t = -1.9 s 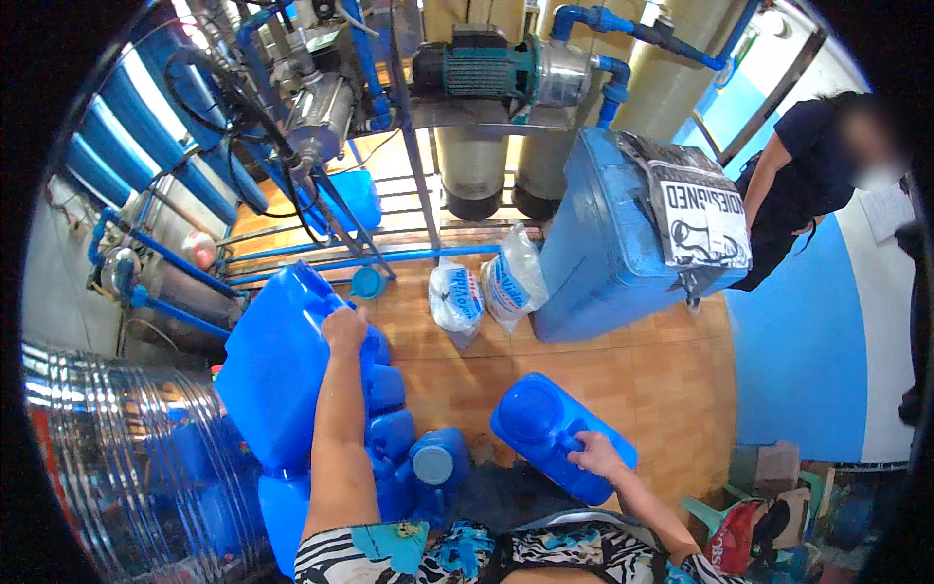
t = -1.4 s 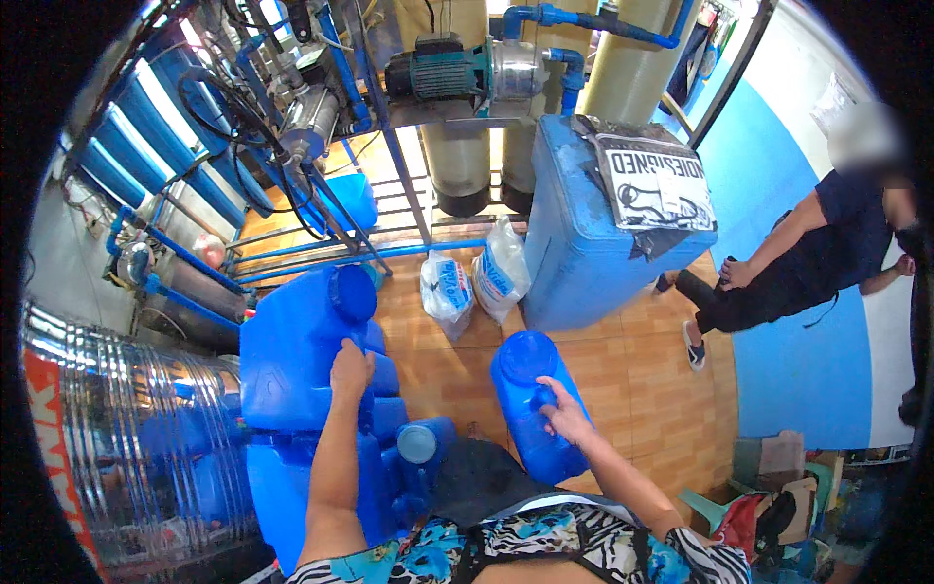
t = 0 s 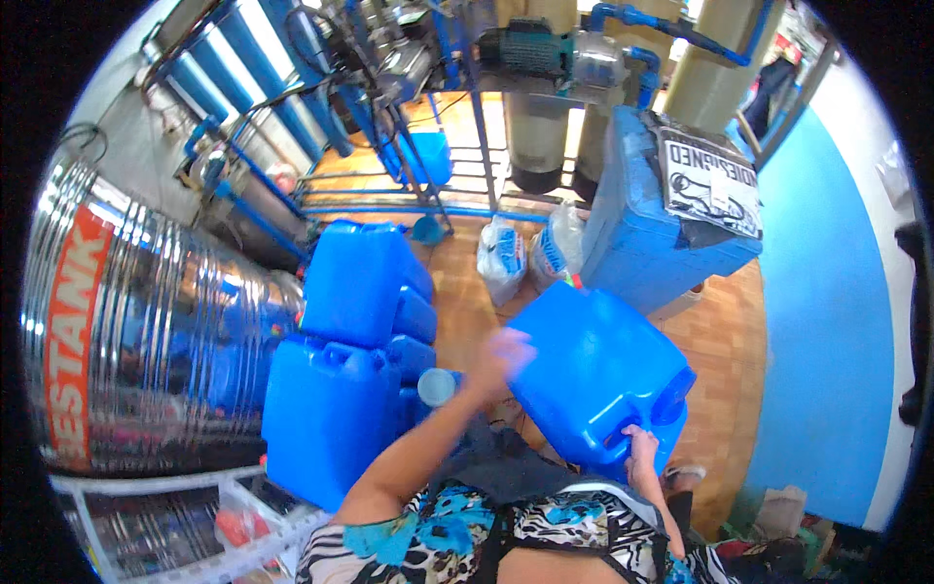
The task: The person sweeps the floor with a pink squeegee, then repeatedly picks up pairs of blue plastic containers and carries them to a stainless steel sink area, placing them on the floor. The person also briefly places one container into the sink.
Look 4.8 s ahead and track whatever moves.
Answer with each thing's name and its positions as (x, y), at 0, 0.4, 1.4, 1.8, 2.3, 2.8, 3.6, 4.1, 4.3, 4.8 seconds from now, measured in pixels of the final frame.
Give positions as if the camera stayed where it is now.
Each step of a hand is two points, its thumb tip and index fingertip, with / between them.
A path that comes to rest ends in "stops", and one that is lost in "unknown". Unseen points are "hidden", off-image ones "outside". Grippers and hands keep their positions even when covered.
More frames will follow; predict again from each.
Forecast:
blue plastic water container: (660, 435) (654, 479) (676, 524) (688, 516) (773, 483) (814, 347) (798, 177) (765, 136) (753, 120) (711, 78)
blue plastic water container: (595, 371) (611, 389) (699, 443) (726, 456) (773, 435) (795, 301) (775, 144) (735, 112) (725, 101) (686, 73)
blue plastic water container: (330, 420) (336, 398) (613, 391) (697, 394) (790, 299) (812, 214) (769, 102) (722, 83) (703, 70) (664, 74)
left hand: (512, 361)/(508, 351) (331, 336)/(335, 345) (592, 363)/(586, 372) (704, 407)/(696, 400) (796, 307)/(788, 304) (814, 227)/(809, 225) (776, 117)/(772, 117) (732, 88)/(731, 90) (713, 73)/(711, 76) (674, 65)/(674, 69)
right hand: (626, 430)/(632, 428) (643, 447)/(651, 449) (696, 485)/(694, 487) (717, 492)/(709, 501) (771, 456)/(768, 466) (801, 329)/(799, 336) (785, 165)/(782, 167) (750, 124)/(749, 127) (739, 112)/(737, 114) (695, 79)/(696, 84)

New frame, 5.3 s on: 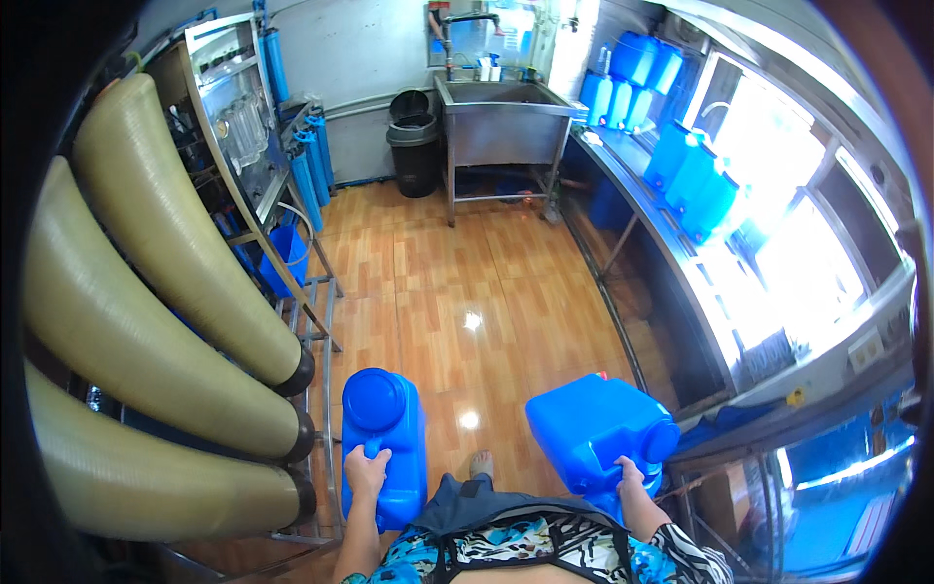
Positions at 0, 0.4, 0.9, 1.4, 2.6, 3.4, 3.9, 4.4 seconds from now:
blue plastic water container: (616, 501) (612, 394) (547, 269) (455, 204) (413, 183) (414, 167) (414, 167) hidden
blue plastic water container: (598, 432) (556, 323) (473, 240) (390, 203) (398, 184) (400, 174) stops
blue plastic water container: (384, 445) (384, 346) (377, 295) (365, 279) (410, 222) (419, 198) (420, 198) hidden
left hand: (387, 451)/(379, 458) (387, 363)/(382, 371) (372, 314)/(369, 321) (363, 301)/(360, 304) (419, 237)/(416, 246) (425, 232)/(420, 240) (460, 308)/(460, 320) (520, 348)/(516, 367)
right hand: (616, 463)/(622, 468) (598, 355)/(603, 354) (507, 266)/(509, 265) (425, 215)/(426, 215) (415, 202)/(409, 201) (438, 201)/(427, 200) (446, 240)/(444, 245) (422, 320)/(413, 336)

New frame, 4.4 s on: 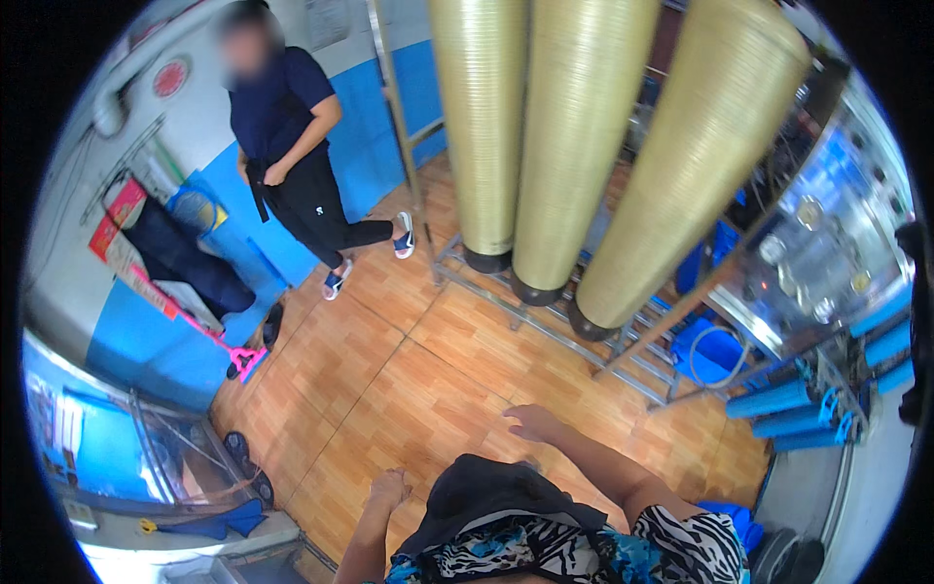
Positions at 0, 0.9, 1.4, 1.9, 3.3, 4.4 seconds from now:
left hand: (412, 489)/(403, 473) (327, 352)/(319, 348) (299, 235)/(300, 236) (293, 218)/(288, 217) (435, 104)/(438, 105) (553, 93)/(560, 95)
right hand: (511, 434)/(506, 417) (363, 298)/(359, 295) (365, 231)/(368, 227) (371, 174)/(371, 173) (476, 110)/(483, 111) (585, 108)/(594, 115)

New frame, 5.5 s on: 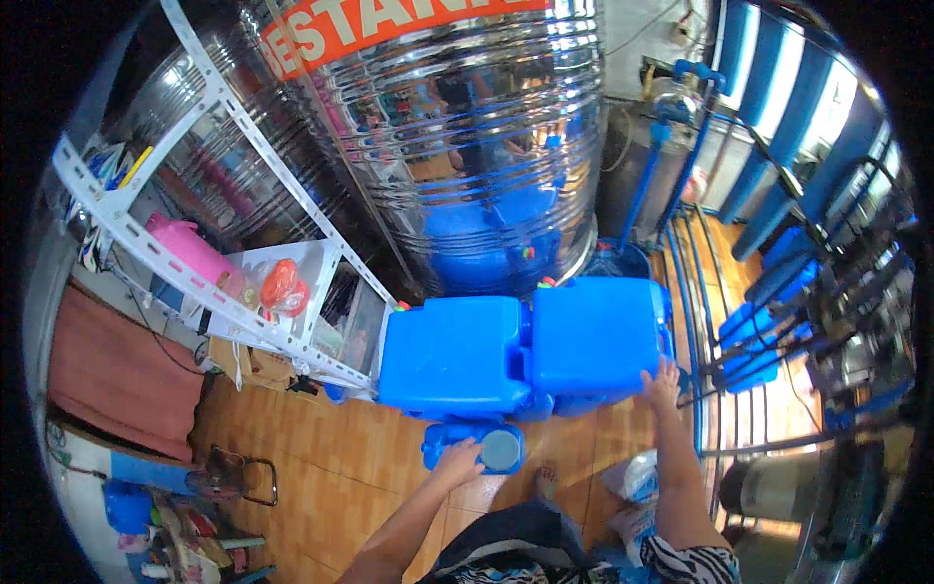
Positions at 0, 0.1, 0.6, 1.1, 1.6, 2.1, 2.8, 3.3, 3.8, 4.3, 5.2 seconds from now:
blue plastic water container: (598, 339) (598, 339) (611, 374) (622, 409) (555, 528) (513, 565) outside outside outside outside outside
blue plastic water container: (454, 356) (454, 356) (449, 360) (461, 363) (460, 367) (438, 395) (485, 533) (481, 552) outside outside outside
small blue container with pale cap: (474, 450) (474, 450) (474, 450) (474, 450) (474, 450) (474, 450) (474, 450) (474, 450) (477, 450) (505, 509) outside
left hand: (481, 469)/(481, 446) (492, 435)/(490, 409) (497, 403)/(496, 394) (529, 395)/(529, 388) (525, 414)/(514, 386) (420, 417)/(427, 407) outside/(474, 576) (502, 501)/(504, 495) (459, 462)/(462, 447) (489, 519)/(496, 506) outside
right hand: (643, 376)/(663, 360) (650, 360)/(667, 345) (673, 400)/(678, 393) (671, 472)/(679, 465) (560, 558)/(576, 561) (520, 578)/(543, 572) outside outside outside outside outside

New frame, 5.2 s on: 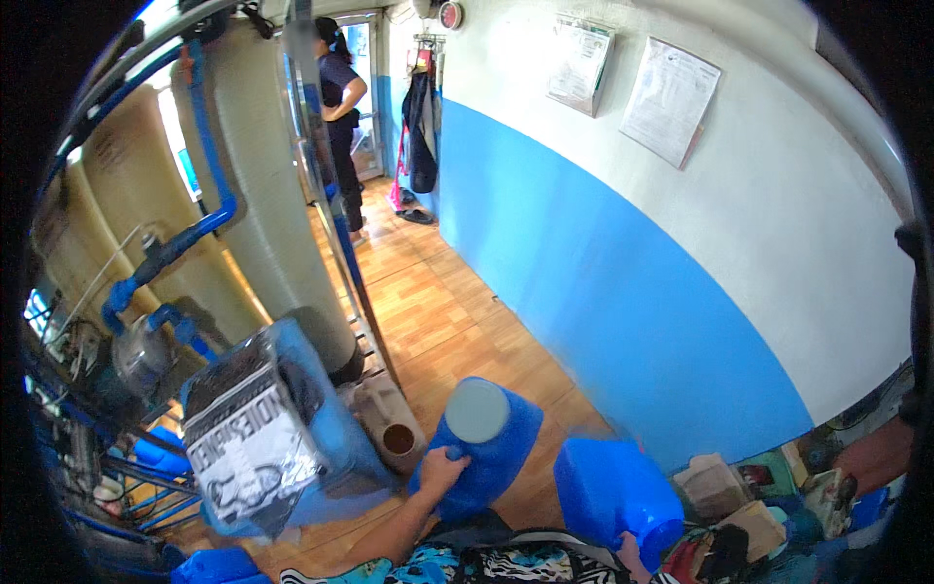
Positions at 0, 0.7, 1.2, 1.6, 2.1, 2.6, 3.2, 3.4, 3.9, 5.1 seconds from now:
blue plastic water container: (657, 504) (627, 374) (536, 257) (472, 208) (400, 195) (315, 202) (258, 218) (246, 223) (190, 228) (88, 349)
blue plastic water container: (613, 501) (564, 354) (481, 266) (429, 223) (356, 216) (263, 220) (218, 250) (214, 261) (177, 276) (124, 335)
small blue container with pale cap: (479, 445) (439, 274) (386, 214) (348, 191) (305, 202) (280, 215) (252, 256) (257, 270) (253, 311) (200, 332)
left hand: (468, 454)/(454, 451) (437, 286)/(429, 292) (393, 223)/(386, 233) (356, 198)/(349, 208) (310, 207)/(309, 214) (288, 218)/(289, 222) (260, 254)/(260, 263) (262, 266)/(262, 277) (262, 304)/(265, 306) (203, 326)/(207, 330)
right hand: (615, 532)/(615, 534) (593, 387)/(594, 388) (515, 281)/(517, 283) (453, 228)/(460, 233) (379, 209)/(381, 211) (288, 203)/(288, 205) (234, 227)/(234, 231) (224, 237)/(225, 241) (186, 250)/(187, 252) (113, 335)/(110, 341)

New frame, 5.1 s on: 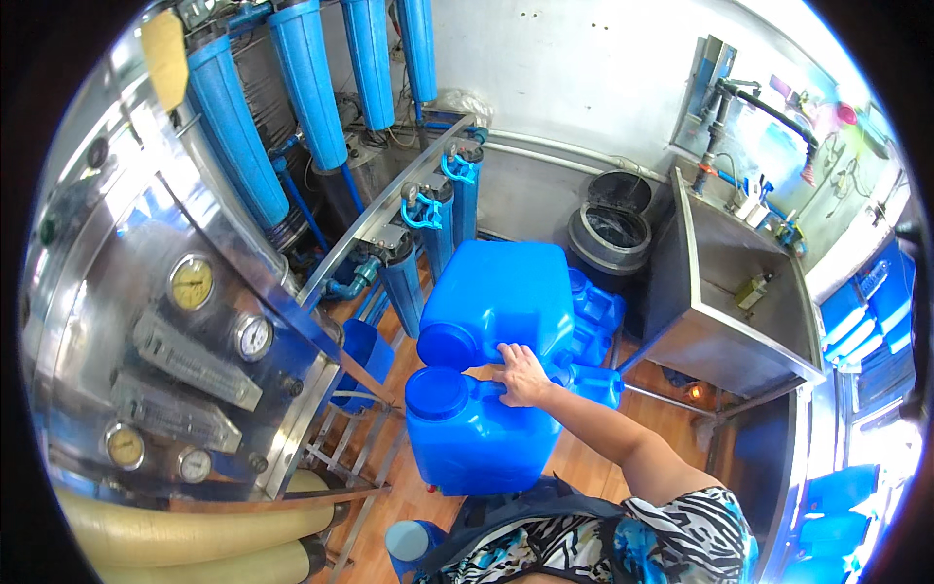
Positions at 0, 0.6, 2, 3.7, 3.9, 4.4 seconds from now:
blue plastic water container: (501, 302) (476, 291) (496, 282) (506, 291) stops
blue plastic water container: (479, 432) (474, 388) (482, 337) (490, 334) stops
small blue container with pale cap: (414, 550) (443, 518) (470, 394) (426, 472) stops
left hand: (423, 558)/(413, 559) (450, 537)/(443, 540) (485, 408)/(476, 408) (435, 485)/(425, 486) (433, 484)/(421, 484) outside
right hand: (503, 399)/(497, 380) (486, 350)/(475, 340) (496, 325)/(504, 317) (550, 418)/(542, 411) (551, 438)/(547, 434) (539, 478)/(538, 472)

